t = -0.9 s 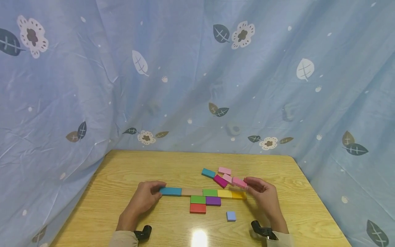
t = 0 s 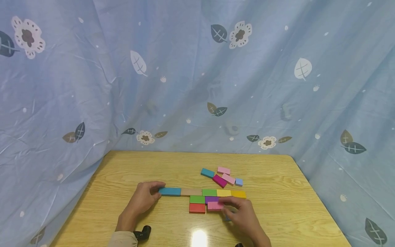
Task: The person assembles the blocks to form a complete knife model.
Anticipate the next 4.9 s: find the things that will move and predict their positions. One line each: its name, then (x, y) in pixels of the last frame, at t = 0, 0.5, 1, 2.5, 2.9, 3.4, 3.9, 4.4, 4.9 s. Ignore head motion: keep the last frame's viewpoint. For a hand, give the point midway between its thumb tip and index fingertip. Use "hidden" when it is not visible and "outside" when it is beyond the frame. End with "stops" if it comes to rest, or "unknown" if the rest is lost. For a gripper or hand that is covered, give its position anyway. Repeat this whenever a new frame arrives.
right hand: (221, 207) (219, 209) (218, 209) (240, 180) (239, 177) (235, 179) (233, 181) (233, 180) (237, 178)

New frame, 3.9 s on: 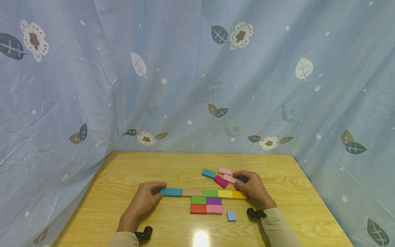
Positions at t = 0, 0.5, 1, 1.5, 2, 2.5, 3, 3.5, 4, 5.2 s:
light pink rectangular block: (230, 178) (230, 179) (233, 179) (241, 185) (221, 210) (201, 220) (199, 222) (198, 218) stops
right hand: (234, 181) (234, 180) (238, 179) (246, 185) (226, 210) (206, 223) (199, 227) (197, 222) (197, 222) (210, 206)

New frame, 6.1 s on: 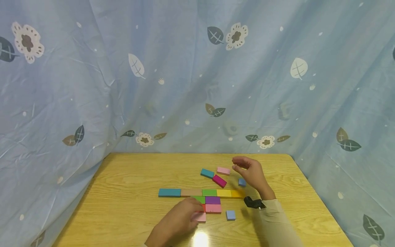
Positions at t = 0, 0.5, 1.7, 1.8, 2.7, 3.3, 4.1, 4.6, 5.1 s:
light pink rectangular block: (223, 171) (223, 171) (228, 172) (230, 174) (222, 212) (214, 217) stops
right hand: (234, 165) (229, 167) (234, 171) (236, 175) (229, 212) (219, 217) (217, 220) (216, 218) (217, 217)

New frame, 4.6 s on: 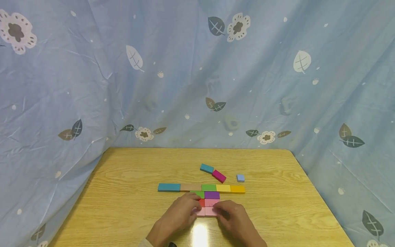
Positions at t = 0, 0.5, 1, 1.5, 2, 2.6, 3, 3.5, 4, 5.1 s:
magenta rectangular block: (219, 176) (219, 176) (219, 176) (219, 176) (219, 176) (219, 175) (223, 172) (238, 185) (237, 192) (227, 195)
left hand: (200, 214) (201, 212) (209, 210) stops
right hand: (216, 213) (216, 212) (229, 185) (226, 174) (223, 176) (224, 177) (229, 174) (244, 186) (242, 192) (232, 195)

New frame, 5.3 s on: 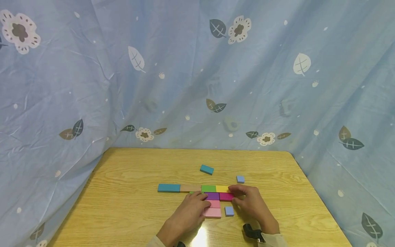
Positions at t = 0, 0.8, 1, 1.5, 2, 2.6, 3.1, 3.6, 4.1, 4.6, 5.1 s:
short teal rectangular block: (207, 169) (207, 169) (207, 169) (207, 169) (207, 169) (207, 169) (207, 170) (217, 176) (226, 196) (229, 202) (228, 204)
right hand: (232, 196) (231, 196) (230, 192) (224, 170) (215, 164) (211, 169) (210, 169) (222, 176) (230, 196) (233, 202) (232, 205)

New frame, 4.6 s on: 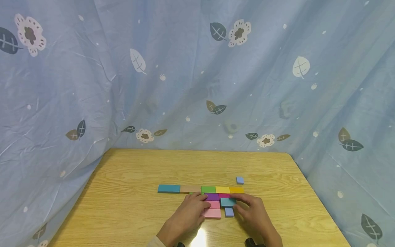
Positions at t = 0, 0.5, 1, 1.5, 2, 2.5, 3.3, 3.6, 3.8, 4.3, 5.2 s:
small light blue square block: (240, 180) (240, 180) (240, 180) (240, 180) (240, 180) (240, 180) (240, 180) (239, 179) (239, 179) (243, 184) (243, 192)
right hand: (232, 203) (232, 206) (231, 205) (231, 203) (230, 203) (243, 180) (243, 177) (243, 178) (243, 178) (249, 182) (246, 191)

